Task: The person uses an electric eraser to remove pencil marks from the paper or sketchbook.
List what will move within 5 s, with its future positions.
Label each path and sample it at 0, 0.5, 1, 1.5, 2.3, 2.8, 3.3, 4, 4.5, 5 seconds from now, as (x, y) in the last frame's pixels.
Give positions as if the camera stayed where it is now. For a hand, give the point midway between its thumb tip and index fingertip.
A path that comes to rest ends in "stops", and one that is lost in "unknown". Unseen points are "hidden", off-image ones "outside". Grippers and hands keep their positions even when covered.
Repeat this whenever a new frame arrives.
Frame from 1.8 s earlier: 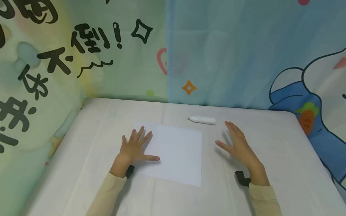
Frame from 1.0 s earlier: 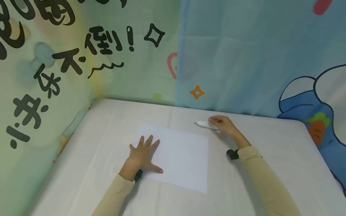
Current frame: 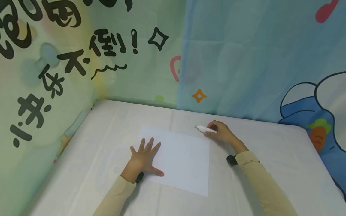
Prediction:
white electric eraser: (208, 130) (209, 133) (203, 143) (201, 146) (201, 146) (199, 146) (200, 147) stops
right hand: (216, 129) (214, 132) (211, 142) (208, 143) (207, 143) (206, 144) (207, 144) stops

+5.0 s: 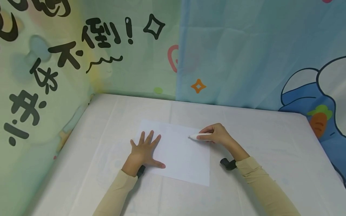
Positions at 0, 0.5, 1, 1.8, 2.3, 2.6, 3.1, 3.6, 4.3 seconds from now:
white electric eraser: (202, 136) (200, 136) (202, 137) (201, 134) (203, 133) (206, 130) (206, 131) (205, 130) (204, 128)
right hand: (208, 134) (207, 134) (208, 134) (208, 132) (211, 130) (213, 128) (213, 128) (211, 127) (209, 128)

